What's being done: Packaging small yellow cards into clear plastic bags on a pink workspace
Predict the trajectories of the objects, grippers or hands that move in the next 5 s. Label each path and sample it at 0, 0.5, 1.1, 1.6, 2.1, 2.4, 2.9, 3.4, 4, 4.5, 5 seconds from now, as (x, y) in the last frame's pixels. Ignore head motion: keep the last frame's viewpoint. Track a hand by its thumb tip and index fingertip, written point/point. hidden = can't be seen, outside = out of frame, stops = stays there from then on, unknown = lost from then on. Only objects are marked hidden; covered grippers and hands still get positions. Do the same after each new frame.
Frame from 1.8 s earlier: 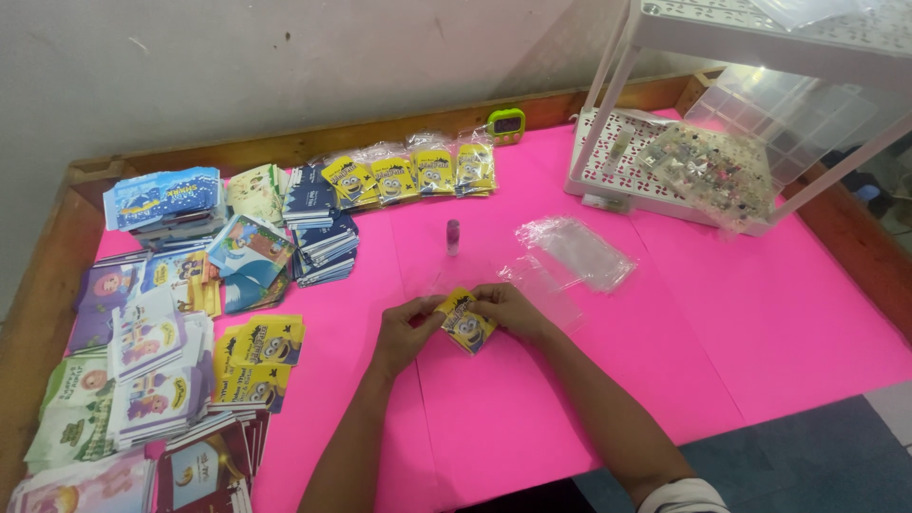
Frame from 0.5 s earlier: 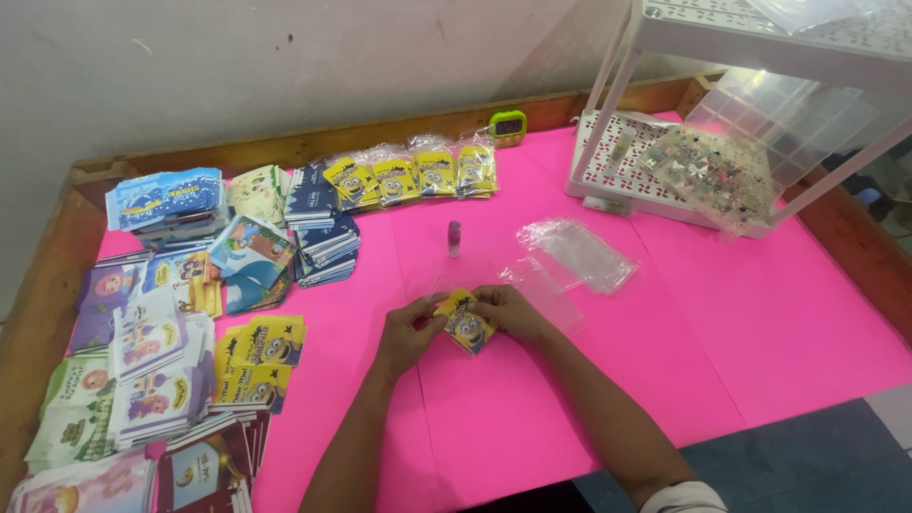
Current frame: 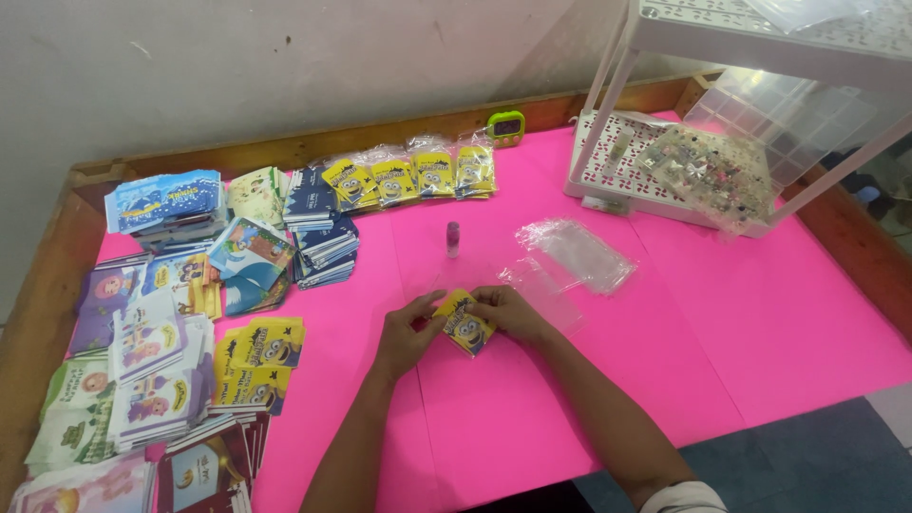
left hand: (448, 321)/(447, 292) (447, 318)/(448, 297) (446, 316)/(446, 299) (444, 314)/(444, 305) (436, 309)/(442, 300) (439, 312)/(450, 301) (445, 317)/(445, 306) (450, 318)/(447, 308) (447, 317)/(444, 312) (446, 316)/(446, 298) (434, 308)/(436, 294)

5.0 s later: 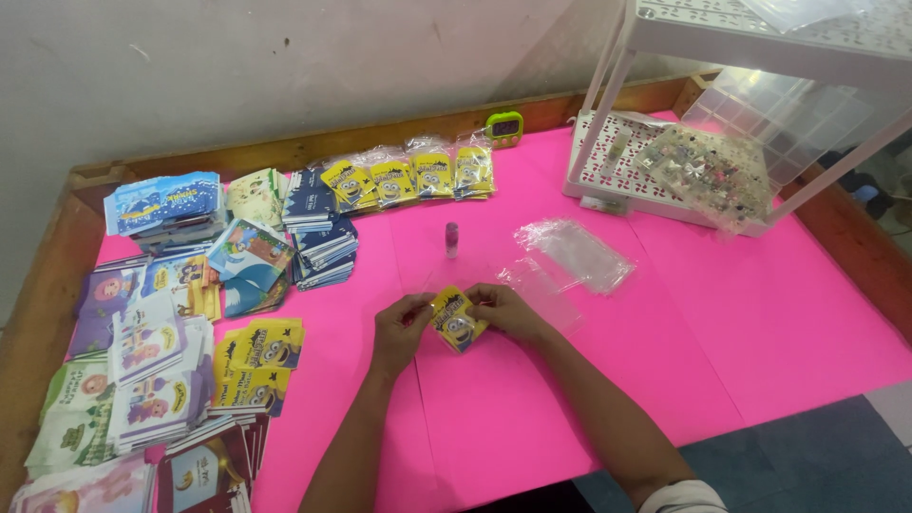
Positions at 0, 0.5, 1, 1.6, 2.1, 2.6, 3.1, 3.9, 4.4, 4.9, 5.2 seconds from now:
yellow Minion card: (457, 319) (458, 318) (455, 320) (455, 310) (454, 310) (453, 309) (448, 299) (388, 209) (388, 169) (391, 168) (396, 175)
clear plastic bag: (452, 309) (452, 308) (449, 308) (454, 299) (453, 300) (452, 298) (448, 289) (387, 199) (388, 159) (391, 158) (395, 168)
left hand: (432, 309)/(434, 295) (430, 307)/(432, 296) (417, 300)/(422, 306) (410, 296)/(414, 305) (437, 316)/(429, 301) (436, 319)/(429, 294) (436, 314)/(423, 288) (370, 215)/(366, 206) (399, 176)/(399, 158) (407, 165)/(405, 162) (388, 212)/(388, 207)
right hand: (463, 315)/(458, 303) (461, 319)/(459, 308) (463, 319)/(460, 310) (460, 312)/(459, 304) (457, 309)/(459, 302) (458, 309)/(459, 302) (462, 311)/(462, 304) (448, 300)/(447, 302) (456, 300)/(458, 305) stops

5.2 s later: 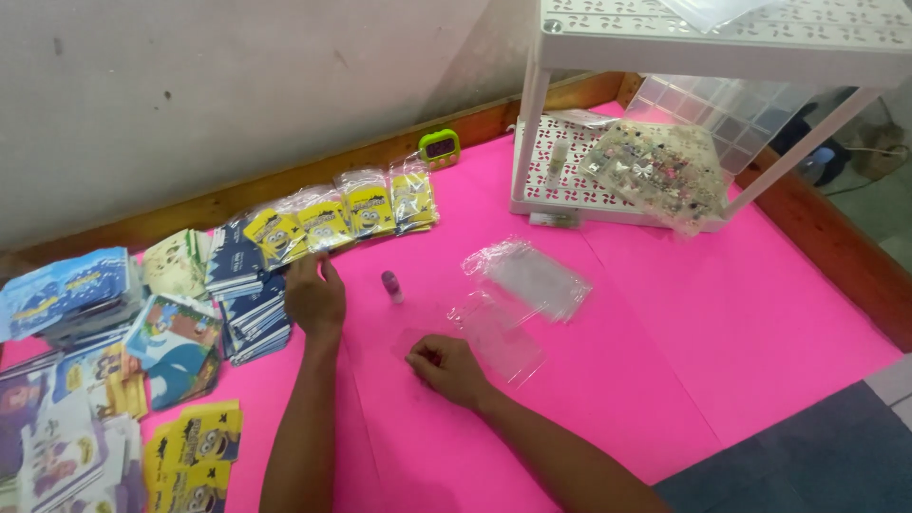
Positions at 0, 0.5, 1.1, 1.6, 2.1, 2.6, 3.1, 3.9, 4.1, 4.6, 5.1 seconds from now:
yellow Minion card: (200, 433) (200, 433) (189, 431) (394, 381) (405, 365) (418, 366) (420, 365) (418, 370) stops
purple glue stick: (392, 286) (392, 286) (392, 286) (392, 286) (392, 286) (392, 286) (396, 282) (349, 340) (357, 340) (374, 337) (378, 348)
left hand: (325, 264)/(325, 259) (267, 388)/(233, 374) (238, 395)/(237, 388) (362, 362)/(354, 345) (379, 322)/(369, 310) (387, 324)/(378, 307) (416, 287)/(391, 272) (355, 338)/(341, 330) (368, 342)/(342, 325) (389, 339)/(376, 316) (386, 355)/(386, 329)
right hand: (411, 358)/(410, 360) (411, 363)/(411, 369) (414, 355)/(413, 360) (434, 350)/(409, 348) (425, 336)/(429, 301) (445, 326)/(440, 323) (450, 324)/(443, 313) (437, 332)/(431, 327) (434, 337)/(427, 331) (426, 344)/(425, 336) (423, 346)/(424, 335)

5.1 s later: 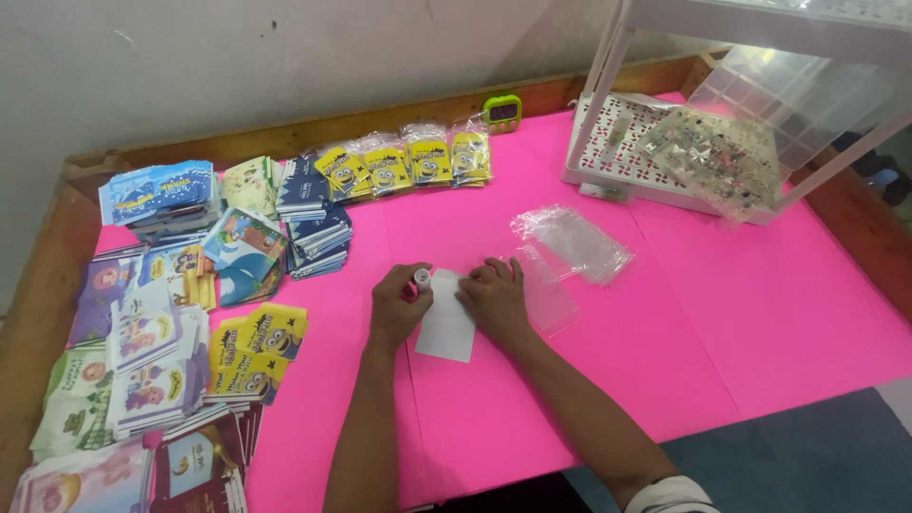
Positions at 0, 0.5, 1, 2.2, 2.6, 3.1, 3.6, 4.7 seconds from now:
purple glue stick: (422, 281) (413, 283) (424, 267) (421, 280) (411, 285) (358, 262) (409, 254) (434, 249)
left hand: (427, 291)/(430, 267) (423, 289)/(418, 264) (428, 275)/(411, 247) (425, 286)/(426, 265) (413, 290)/(417, 268) (359, 272)/(346, 274) (429, 256)/(392, 223) (412, 301)/(395, 266)
right hand: (459, 294)/(461, 284) (461, 301)/(465, 288) (442, 314)/(435, 310) (438, 319)/(437, 311) (437, 320)/(437, 311) (454, 304)/(460, 293) (453, 302)/(454, 263) (453, 303)/(452, 267)

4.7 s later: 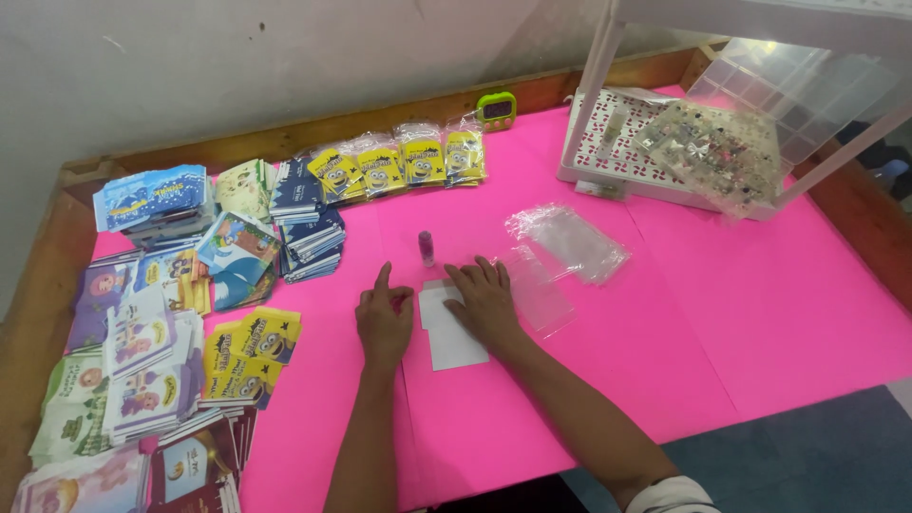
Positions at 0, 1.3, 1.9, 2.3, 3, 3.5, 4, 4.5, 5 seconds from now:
left hand: (405, 301)/(388, 265) (424, 295)/(409, 263) (433, 320)/(417, 266) (435, 319)/(418, 264) (432, 312)/(437, 290) (431, 314)/(433, 289) (434, 323)/(432, 290) (434, 325)/(432, 291) (435, 325)/(436, 296)
right hand: (448, 302)/(446, 266) (449, 302)/(446, 276) (448, 301)/(449, 271) (450, 303)/(449, 289) (437, 324)/(442, 291) (434, 329)/(458, 289) (451, 319)/(461, 287) (452, 312)/(457, 289) (468, 301)/(460, 284)

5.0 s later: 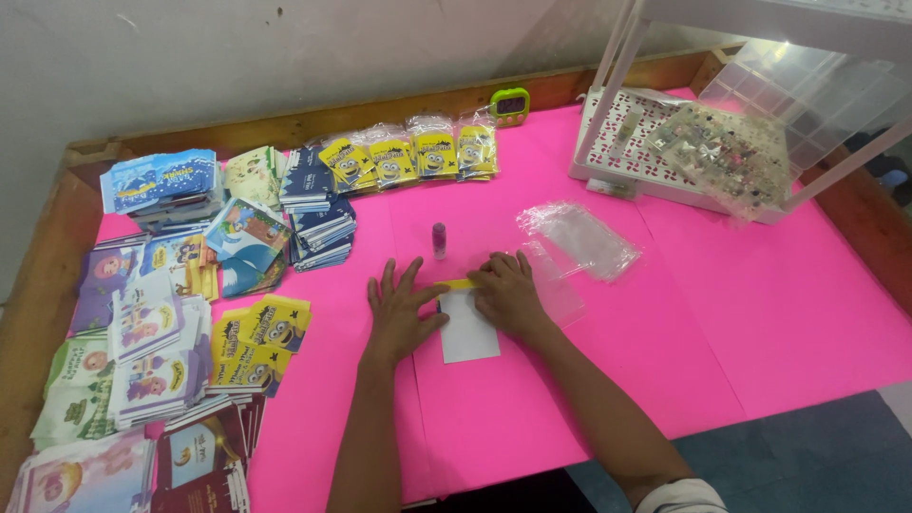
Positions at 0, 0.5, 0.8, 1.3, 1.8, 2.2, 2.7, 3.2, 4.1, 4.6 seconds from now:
yellow Minion card: (467, 321) (465, 316) (449, 309) (447, 307) (446, 309) (447, 308) (449, 308) (463, 290) (455, 302) (455, 304)
left hand: (446, 317)/(447, 289) (442, 309)/(443, 290) (427, 303)/(436, 301) (420, 300)/(432, 292) (429, 299)/(435, 289) (437, 300)/(439, 291) (435, 298)/(433, 285) (440, 302)/(437, 275) (450, 300)/(442, 259) (444, 302)/(454, 291)
right hand: (477, 295)/(469, 277) (475, 283)/(471, 282) (471, 304)/(473, 305) (465, 322)/(466, 317) (458, 318)/(452, 304) (457, 322)/(453, 301) (457, 322)/(449, 278) (479, 276)/(499, 239) (459, 300)/(464, 259) (527, 265)/(531, 263)

